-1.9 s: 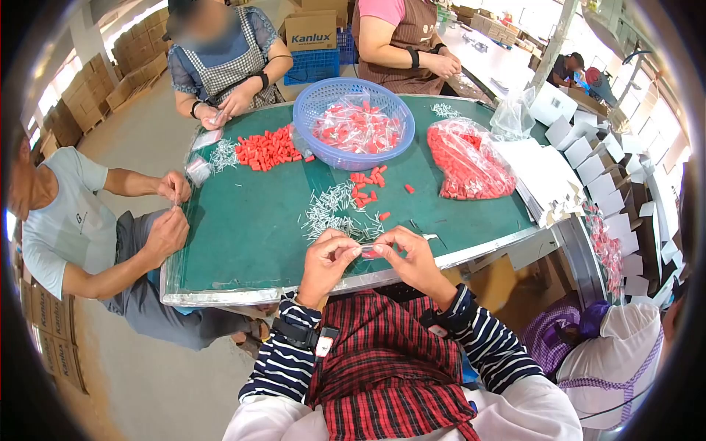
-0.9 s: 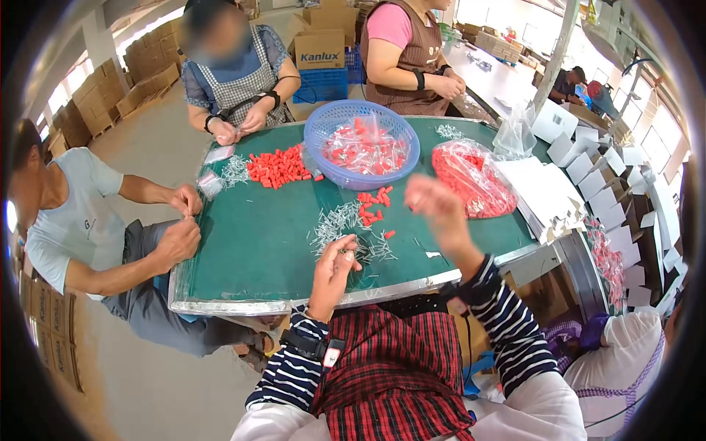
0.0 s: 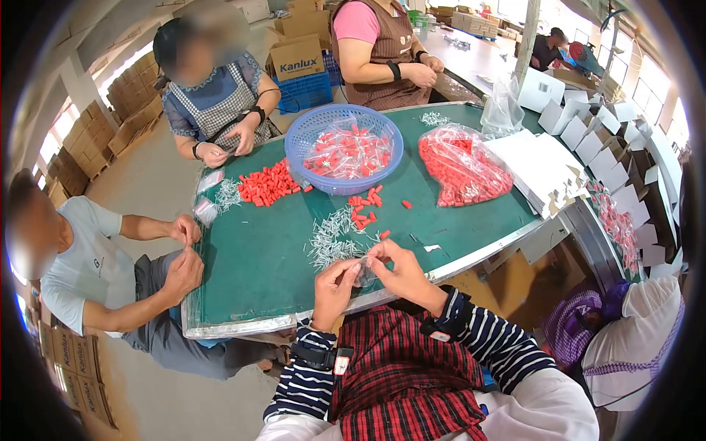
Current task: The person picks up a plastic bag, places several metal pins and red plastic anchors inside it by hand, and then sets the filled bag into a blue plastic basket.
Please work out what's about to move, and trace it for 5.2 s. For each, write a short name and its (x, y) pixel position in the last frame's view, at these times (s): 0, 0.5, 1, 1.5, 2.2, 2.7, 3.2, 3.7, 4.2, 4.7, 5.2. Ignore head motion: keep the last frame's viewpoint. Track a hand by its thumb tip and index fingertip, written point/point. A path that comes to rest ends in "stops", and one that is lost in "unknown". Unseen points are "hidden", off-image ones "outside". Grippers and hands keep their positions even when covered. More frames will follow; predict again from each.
small clear zip bag: (363, 271) (367, 274) (366, 279) (369, 271) (372, 269) (367, 266) (379, 276) (378, 275) (375, 273) (368, 265) (369, 266)
left hand: (357, 268)/(360, 264) (359, 273)/(360, 268) (361, 271)/(356, 272) (369, 273)/(361, 272) (370, 272)/(368, 267) (368, 274)/(364, 274) (386, 290)/(387, 258) (386, 290)/(384, 260) (381, 286)/(380, 261) (376, 275)/(367, 255) (375, 275)/(368, 254)
right hand: (368, 265)/(369, 259) (379, 268)/(379, 263) (377, 277)/(375, 265) (379, 273)/(378, 263) (381, 275)/(380, 268) (386, 283)/(379, 272) (392, 286)/(386, 281) (395, 286)/(387, 282) (395, 286)/(382, 279) (390, 263)/(381, 251) (390, 259)/(389, 253)

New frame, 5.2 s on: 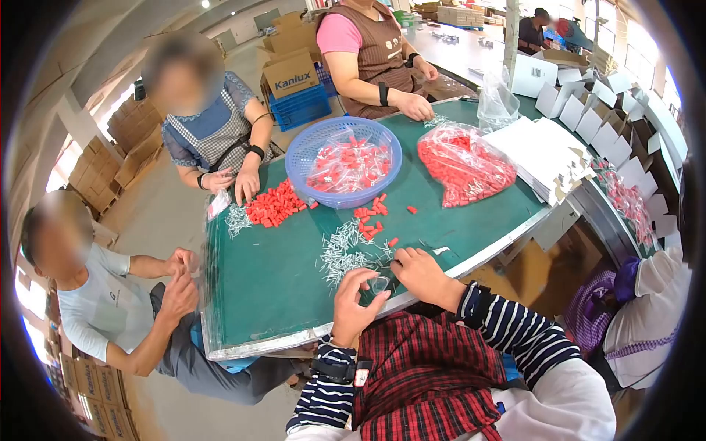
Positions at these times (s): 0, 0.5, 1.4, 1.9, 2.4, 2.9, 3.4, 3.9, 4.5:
small clear zip bag: (378, 286) (379, 285) (380, 285) (380, 286) (377, 284) (375, 283) (335, 302) hidden hidden
pinch of metal pins: hidden hidden hidden (391, 258) (387, 259) (376, 276) hidden hidden hidden
left hand: (386, 294)/(376, 275) (385, 293)/(376, 275) (386, 295)/(376, 277) (387, 295)/(377, 277) (387, 294)/(375, 275) (385, 292)/(372, 275) (349, 306)/(331, 288) (331, 313)/(309, 300) (344, 311)/(323, 297)
right hand: (400, 275)/(399, 268) (401, 272)/(399, 263) (406, 268)/(405, 265) (403, 267)/(403, 264) (395, 273)/(397, 267) (388, 276)/(384, 269) (399, 250)/(393, 246) (392, 220)/(387, 218) (366, 232)/(358, 228)

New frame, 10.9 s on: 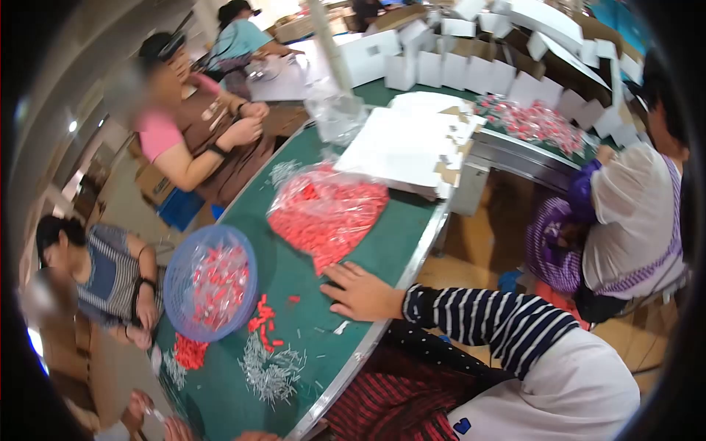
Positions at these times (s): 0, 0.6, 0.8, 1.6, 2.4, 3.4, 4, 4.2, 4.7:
pack of empty zip bags: (156, 358) (156, 358) (156, 358) (150, 367) (274, 423) (313, 418) (319, 420) (320, 423) (325, 430)
left hand: (279, 440)/(275, 436) (183, 391)/(178, 385) (171, 369)/(164, 361) (149, 381)/(141, 376) outside/(248, 439) outside/(296, 435) (311, 440)/(299, 434) outside/(303, 433) outside/(312, 435)
right hand: (335, 310)/(327, 288) (335, 309)/(321, 292) (337, 309)/(321, 291) (334, 310)/(319, 293) (286, 428)/(270, 409) (315, 409)/(302, 404) (321, 420)/(307, 412) (325, 424)/(311, 416) (327, 429)/(312, 425)

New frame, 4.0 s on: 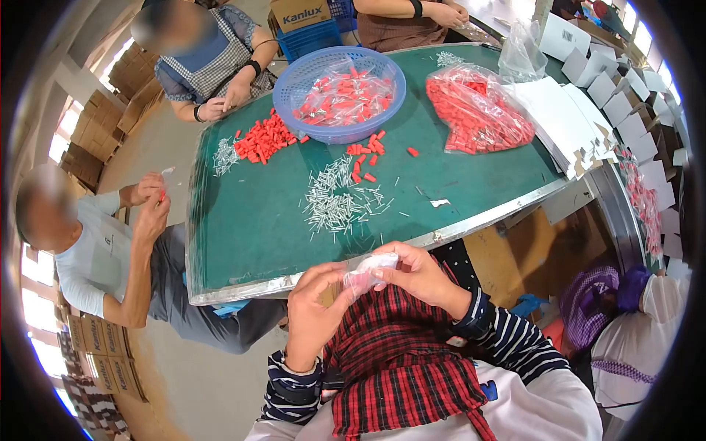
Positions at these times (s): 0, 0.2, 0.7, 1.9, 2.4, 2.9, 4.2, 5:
pack of empty zip bags: (370, 273) (367, 278) (364, 289) (356, 280) (362, 281) (359, 272) (282, 160) (289, 153)
thin bundle of empty zip bags: hidden hidden hidden hidden hidden hidden (270, 280) (276, 264)
left hand: (349, 290)/(344, 274) (350, 294)/(348, 276) (353, 298)/(353, 284) (334, 297)/(340, 283) (338, 291)/(343, 281) (339, 286)/(338, 274) (262, 282)/(265, 283) (268, 264)/(271, 265)
right hand: (378, 272)/(368, 256) (376, 279)/(367, 262) (374, 286)/(362, 273) (372, 275)/(361, 266) (367, 282)/(356, 262) (363, 270)/(357, 260) (277, 157)/(277, 152) (268, 234)/(267, 218)

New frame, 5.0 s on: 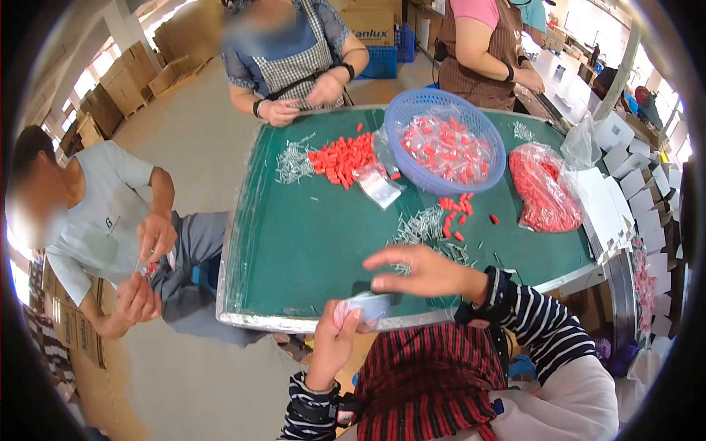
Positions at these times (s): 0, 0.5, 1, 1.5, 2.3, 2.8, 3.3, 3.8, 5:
thin bundle of empty zip bags: (364, 309) (411, 317) (461, 323) (450, 311) (413, 298) (416, 301) (411, 295) (401, 289) (416, 289)
small clear zip bag: hidden hidden hidden hidden (431, 301) (442, 277) (427, 288) (440, 267) (447, 289)
left hand: (356, 309)/(354, 309) (418, 322)/(408, 300) (470, 304)/(451, 275) (449, 291)/(444, 288) (372, 257)/(389, 276) (418, 269)/(416, 254) (413, 266)/(413, 273) (407, 269)/(404, 268) (436, 284)/(436, 278)
right hand: (381, 282)/(371, 260) (424, 318)/(418, 319) (460, 325)/(449, 325) (461, 315)/(466, 312) (451, 298)/(443, 293) (460, 281)/(449, 277) (441, 290)/(434, 283) (455, 273)/(446, 270) (456, 294)/(455, 287)

